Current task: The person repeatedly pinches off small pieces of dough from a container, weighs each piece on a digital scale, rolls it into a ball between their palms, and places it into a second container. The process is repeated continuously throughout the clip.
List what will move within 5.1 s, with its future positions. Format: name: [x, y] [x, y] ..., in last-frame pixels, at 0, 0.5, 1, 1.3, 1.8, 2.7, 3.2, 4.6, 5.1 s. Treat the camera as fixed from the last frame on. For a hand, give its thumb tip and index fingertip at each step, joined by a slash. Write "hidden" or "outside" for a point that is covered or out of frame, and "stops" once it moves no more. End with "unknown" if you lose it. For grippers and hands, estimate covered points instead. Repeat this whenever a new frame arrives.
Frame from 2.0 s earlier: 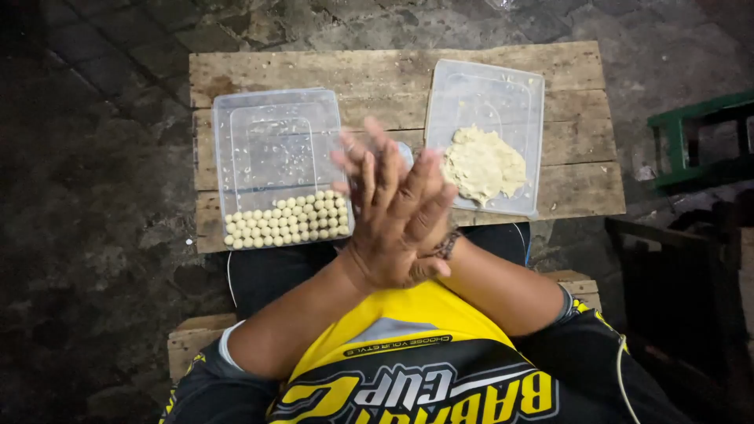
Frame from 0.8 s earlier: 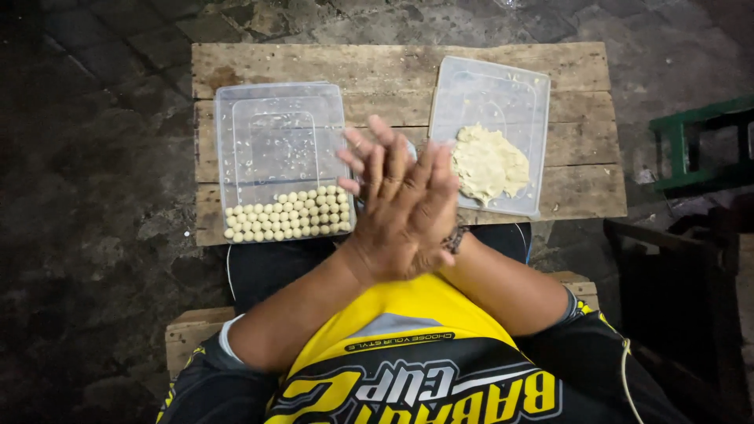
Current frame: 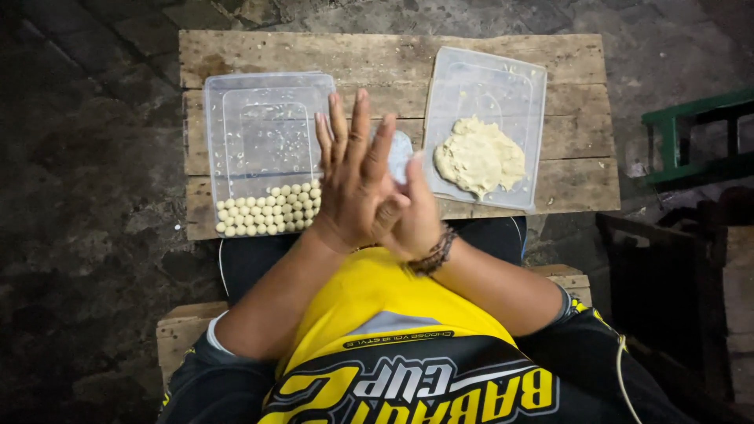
small pale dough piece: hidden hidden [385, 177] [367, 180] [268, 186] stops
left hand: [410, 205]/[393, 117] [434, 226]/[434, 151] [400, 186]/[391, 168] [377, 183]/[374, 174] [273, 190]/[268, 183] [320, 205]/[320, 195] [329, 217]/[329, 212] [334, 222]/[333, 218] [336, 222]/[335, 218]
right hand: [420, 147]/[351, 131] [412, 149]/[362, 139] [401, 151]/[377, 139] [407, 151]/[373, 148] [448, 162]/[430, 165] [479, 193]/[492, 188] [480, 192]/[488, 188] [394, 181]/[390, 176] [425, 176]/[422, 168]

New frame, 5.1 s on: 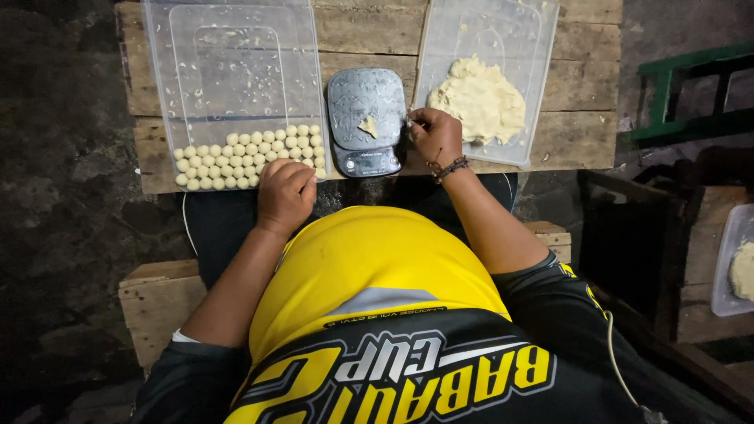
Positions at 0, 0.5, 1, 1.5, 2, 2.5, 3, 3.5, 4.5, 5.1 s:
small pale dough piece: [368, 126] [368, 126] [345, 128] hidden hidden hidden hidden hidden hidden hidden
left hand: [315, 175]/[314, 171] [315, 175]/[315, 171] [321, 141]/[321, 134] [294, 86]/[310, 68] [413, 220]/[416, 111] [420, 215]/[432, 98] [444, 243]/[431, 101] [413, 188]/[392, 59] [434, 185]/[420, 72] [429, 169]/[404, 58]
right hand: [414, 125]/[411, 116] [387, 127]/[386, 116] [346, 131]/[353, 122] [337, 149]/[310, 136] [383, 92]/[339, 47] [410, 117]/[355, 53] [464, 91]/[376, 25] [430, 115]/[353, 69] [445, 77]/[361, 36] [434, 82]/[347, 46]

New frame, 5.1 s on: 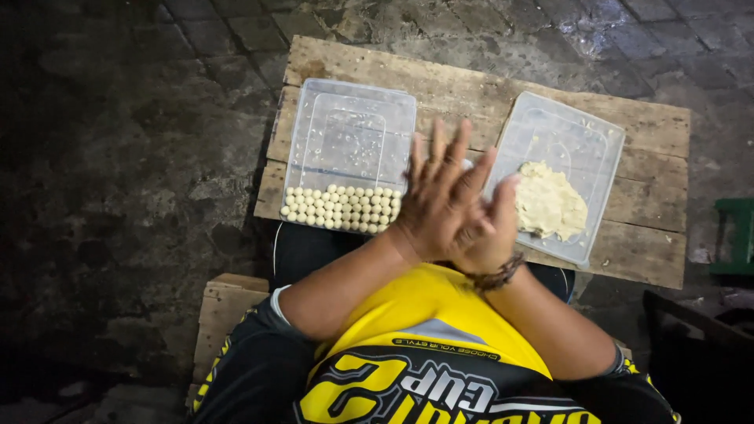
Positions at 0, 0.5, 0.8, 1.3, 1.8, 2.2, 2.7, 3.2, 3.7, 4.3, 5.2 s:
left hand: [498, 230]/[494, 149] [521, 273]/[522, 181] [506, 256]/[512, 173] [498, 233]/[499, 161] [492, 224]/[495, 156] [457, 183]/[446, 147] [432, 188]/[431, 180] [329, 181]/[327, 179] [325, 179]/[327, 182] [388, 217]/[389, 210] [394, 233]/[395, 228]
right hand: [513, 169]/[453, 136] [517, 257]/[520, 170] [522, 163]/[455, 128] [517, 151]/[457, 130] [479, 172]/[421, 158] [449, 179]/[434, 156] [473, 176]/[447, 166] [523, 204]/[507, 202] [552, 207]/[549, 206] [533, 231]/[550, 223] [539, 226]/[542, 222]

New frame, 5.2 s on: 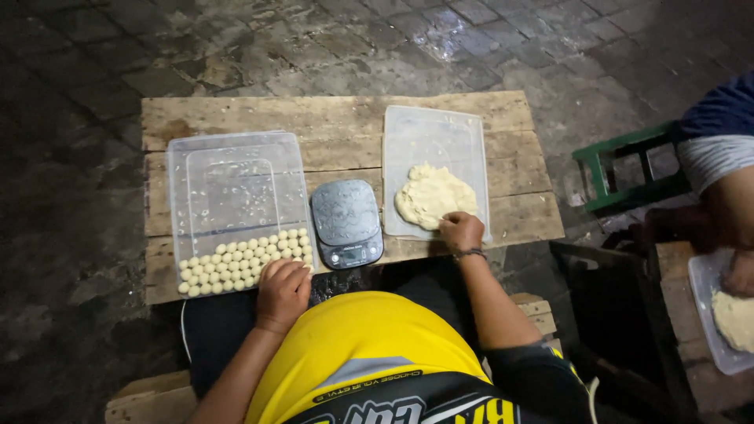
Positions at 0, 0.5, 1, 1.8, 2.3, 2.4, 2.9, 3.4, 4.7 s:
small pale dough piece: hidden hidden [453, 225] [378, 220] [354, 218] [354, 218] [354, 218] [354, 217] hidden
left hand: [310, 274]/[310, 269] [312, 272]/[312, 270] [312, 287]/[311, 279] [267, 376]/[287, 327] [277, 367]/[289, 315] [268, 385]/[280, 325] [263, 355]/[290, 305] [287, 328]/[283, 297] [343, 261]/[329, 184]
right hand: [442, 221]/[444, 216] [439, 229]/[442, 228] [468, 210]/[465, 210] [379, 225]/[376, 211] [376, 217]/[367, 210] [385, 215]/[377, 206] [387, 215]/[382, 207] [359, 224]/[352, 208] [371, 216]/[321, 191]

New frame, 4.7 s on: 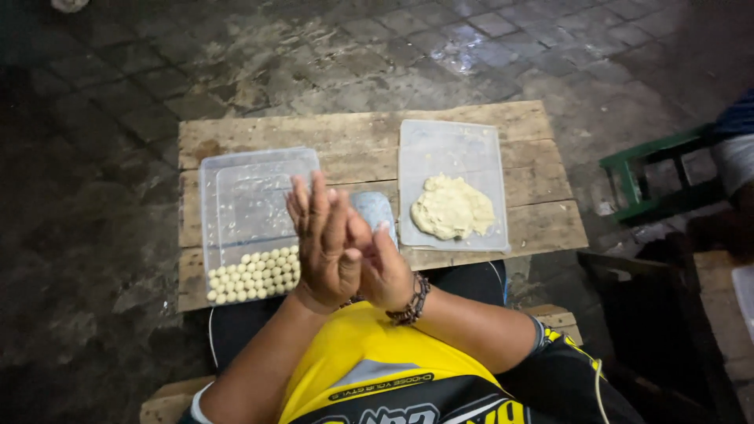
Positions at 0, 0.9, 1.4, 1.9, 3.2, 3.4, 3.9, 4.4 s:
small pale dough piece: hidden hidden hidden hidden [365, 235] [353, 241] [236, 257] [237, 256]
left hand: [353, 263]/[341, 191] [375, 285]/[370, 205] [366, 282]/[365, 229] [386, 274]/[371, 195] [369, 241]/[363, 230] [355, 242]/[351, 236] [240, 258]/[233, 252] [243, 258]/[240, 252]
right hand: [383, 222]/[336, 199] [376, 219]/[326, 202] [395, 216]/[347, 186] [393, 221]/[348, 180] [375, 209]/[351, 203] [376, 210]/[344, 207] [419, 209]/[403, 213] [480, 215]/[475, 215]

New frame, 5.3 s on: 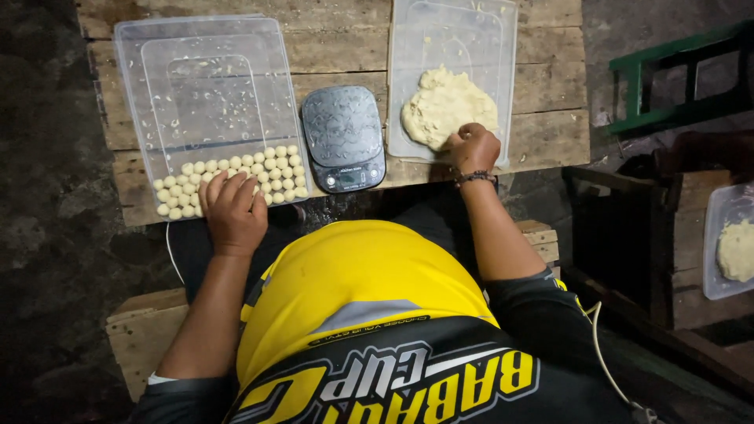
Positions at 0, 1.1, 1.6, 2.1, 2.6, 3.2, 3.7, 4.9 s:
small pale dough piece: hidden [465, 140] [479, 143] [385, 132] [344, 132] [346, 129] [346, 129] hidden
left hand: [259, 192]/[255, 180] [259, 192]/[257, 182] [263, 195]/[260, 187] [280, 202]/[281, 194] [280, 202]/[278, 191] [278, 200]/[277, 188] [278, 198]/[276, 187] [311, 135]/[318, 87]
right hand: [454, 136]/[461, 133] [463, 142]/[467, 138] [481, 140]/[488, 136] [387, 133]/[388, 130] [351, 133]/[348, 126] [375, 129]/[369, 116] [367, 127]/[364, 116] [339, 103]/[306, 83]

